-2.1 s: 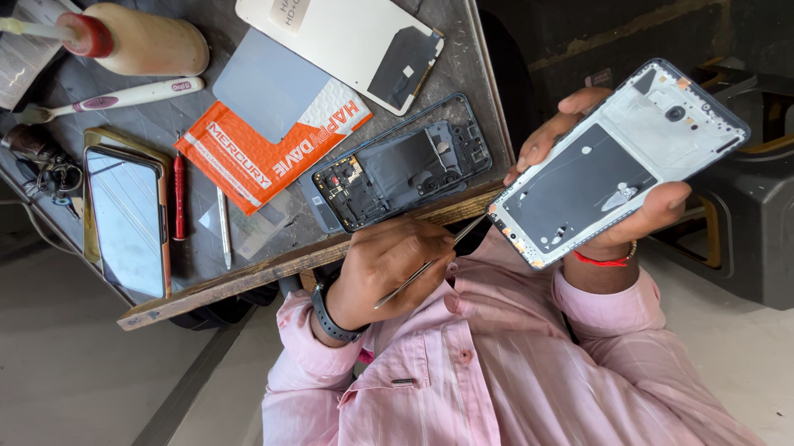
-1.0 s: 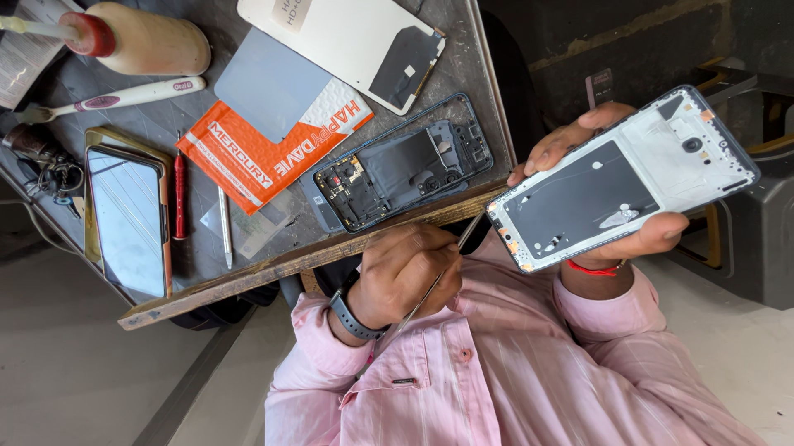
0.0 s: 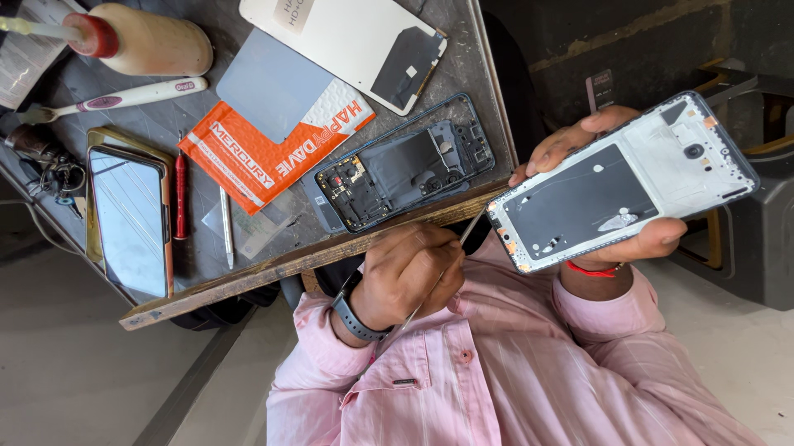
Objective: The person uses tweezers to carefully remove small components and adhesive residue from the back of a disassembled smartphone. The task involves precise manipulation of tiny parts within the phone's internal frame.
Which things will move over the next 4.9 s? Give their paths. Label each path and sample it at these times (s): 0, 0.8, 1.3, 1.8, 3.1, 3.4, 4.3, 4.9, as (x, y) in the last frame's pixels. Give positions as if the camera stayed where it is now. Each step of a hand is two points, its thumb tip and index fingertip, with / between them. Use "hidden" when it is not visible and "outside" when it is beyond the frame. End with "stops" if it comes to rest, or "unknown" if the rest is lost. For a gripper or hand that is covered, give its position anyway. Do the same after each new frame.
metal tweezers: (444, 271) (447, 271) (460, 269) (467, 268) (454, 269) (453, 269) (452, 266) (458, 262)
left hand: (459, 248)/(453, 248) (461, 250)/(458, 247) (474, 247)/(464, 252) (481, 246)/(477, 250) (466, 245)/(464, 247) (463, 247)/(461, 246) (464, 251)/(459, 249) (477, 247)/(471, 237)
right hand: (692, 241)/(599, 123) (693, 241)/(599, 123) (697, 223)/(587, 132) (699, 216)/(583, 141) stops

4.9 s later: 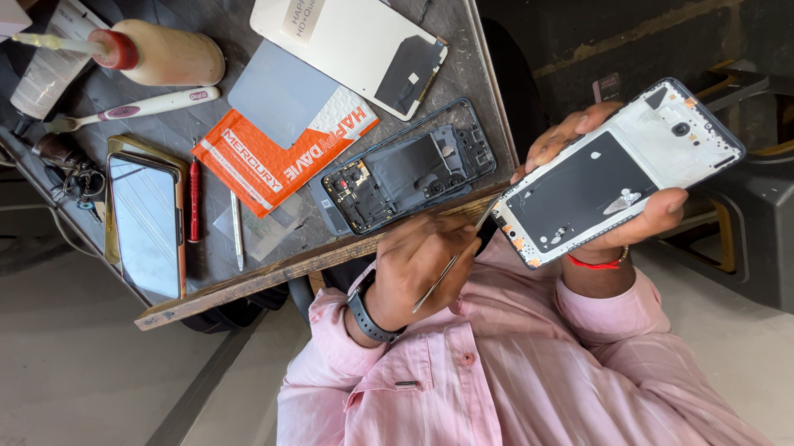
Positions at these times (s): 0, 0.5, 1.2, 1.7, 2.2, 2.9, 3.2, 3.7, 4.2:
metal tweezers: (454, 259) (458, 260) (466, 258) (456, 263) (477, 252) (491, 246) (488, 247) (475, 249) (487, 243)
left hand: (473, 244)/(465, 233) (477, 244)/(468, 237) (480, 238)/(472, 246) (472, 243)/(467, 244) (485, 235)/(485, 230) (508, 224)/(500, 227) (505, 225)/(494, 234) (492, 233)/(481, 234) (499, 227)/(498, 223)
right hand: (691, 205)/(582, 136) (687, 208)/(580, 134) (690, 202)/(586, 135) (686, 202)/(580, 135) (685, 202)/(581, 141) (683, 197)/(580, 135) (690, 193)/(581, 136) (690, 194)/(584, 135) (696, 190)/(582, 137)

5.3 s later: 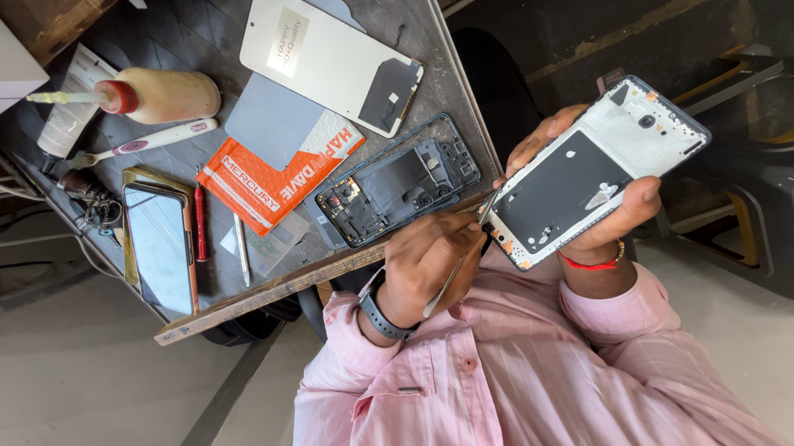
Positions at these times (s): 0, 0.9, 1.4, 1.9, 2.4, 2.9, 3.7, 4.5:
white phone frame with black panel: (595, 172) (621, 212) (572, 251) (583, 210) (579, 200) stops
metal tweezers: (464, 251) (436, 248) (447, 276) (454, 275) (466, 262) (476, 250) (469, 261) (448, 239)
left hand: (477, 233)/(474, 224) (461, 244)/(441, 236) (463, 273)/(448, 265) (477, 267)/(464, 257) (482, 246)/(476, 247) (492, 232)/(485, 235) (487, 242)/(479, 236) (467, 222)/(459, 226)
right hand: (662, 191)/(552, 136) (678, 244)/(560, 174) (664, 238)/(552, 178) (655, 230)/(579, 140) (651, 212)/(574, 138) (640, 207)/(558, 147) (641, 205)/(564, 147) (632, 200)/(556, 146)

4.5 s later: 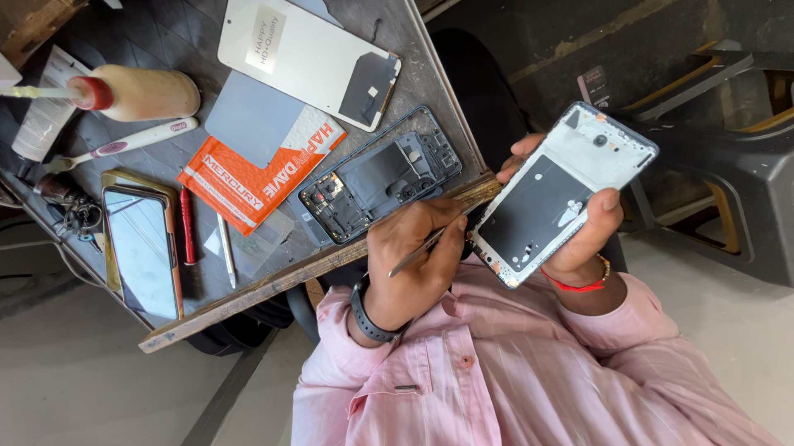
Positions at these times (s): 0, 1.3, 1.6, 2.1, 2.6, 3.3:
metal tweezers: (438, 237) (471, 246) (476, 244) (472, 247) (479, 246) (493, 244)
left hand: (457, 219)/(448, 223) (488, 226)/(483, 220) (489, 223)/(486, 223) (495, 228)/(486, 233) (494, 225)/(491, 227) (506, 222)/(507, 219)

